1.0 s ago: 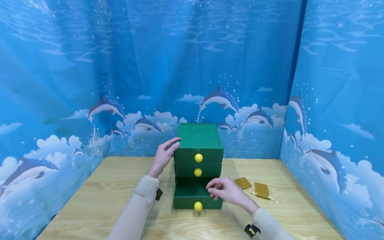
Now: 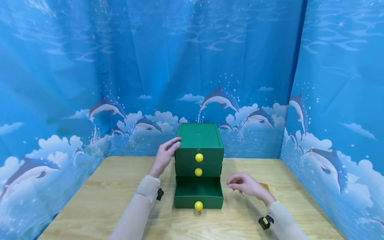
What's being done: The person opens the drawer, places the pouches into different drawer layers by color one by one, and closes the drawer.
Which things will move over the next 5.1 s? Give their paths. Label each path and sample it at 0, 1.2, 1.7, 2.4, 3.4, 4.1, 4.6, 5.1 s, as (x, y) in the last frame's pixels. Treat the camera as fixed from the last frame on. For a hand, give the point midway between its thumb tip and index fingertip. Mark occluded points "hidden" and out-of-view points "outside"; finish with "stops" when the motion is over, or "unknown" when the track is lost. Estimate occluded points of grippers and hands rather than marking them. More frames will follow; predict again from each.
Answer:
mustard drawstring pouch: (265, 187) (265, 187) (261, 189) (261, 189) (259, 183) (248, 176) (234, 177) (228, 177)
right hand: (228, 185) (255, 188) (262, 193) (264, 194) (262, 188) (251, 177) (240, 174) (234, 174)

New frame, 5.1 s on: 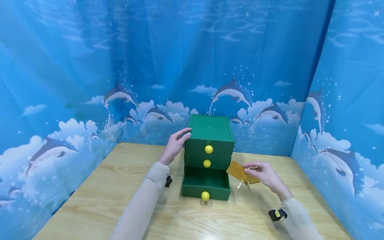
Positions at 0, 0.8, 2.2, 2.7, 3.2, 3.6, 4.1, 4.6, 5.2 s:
mustard drawstring pouch: (238, 171) (226, 172) (215, 179) (215, 180) (213, 181) stops
right hand: (243, 169) (233, 169) (220, 175) (219, 175) (219, 174) (221, 172) (227, 169) (235, 167) (241, 169)

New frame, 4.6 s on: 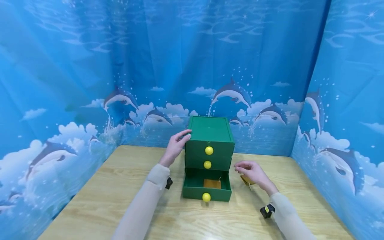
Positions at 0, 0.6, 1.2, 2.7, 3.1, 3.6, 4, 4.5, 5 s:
mustard drawstring pouch: (248, 180) (248, 180) (249, 179) (248, 180) (248, 179) (247, 175) (245, 172) (242, 172) (235, 170)
right hand: (235, 167) (242, 170) (248, 175) (243, 182) (242, 180) (242, 175) (240, 171) (237, 170) (230, 169)

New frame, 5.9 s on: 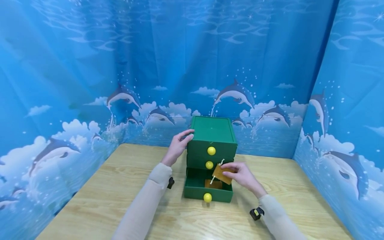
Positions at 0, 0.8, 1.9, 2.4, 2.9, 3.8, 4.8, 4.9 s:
mustard drawstring pouch: (223, 175) (213, 180) (206, 183) stops
right hand: (221, 171) (209, 177) (206, 179) (209, 180) (210, 184) (205, 200) (205, 196) (206, 195)

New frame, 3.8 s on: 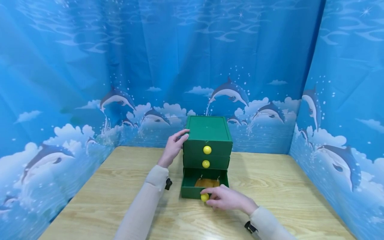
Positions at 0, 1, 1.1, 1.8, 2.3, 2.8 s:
green drawer with yellow knob: (203, 189) (202, 187) (202, 186) (202, 182) (201, 178) (201, 175)
mustard drawstring pouch: (203, 183) (204, 181) (204, 180) (205, 176) (205, 172) hidden
right hand: (202, 199) (203, 195) (203, 194) (202, 189) (202, 184) (203, 180)

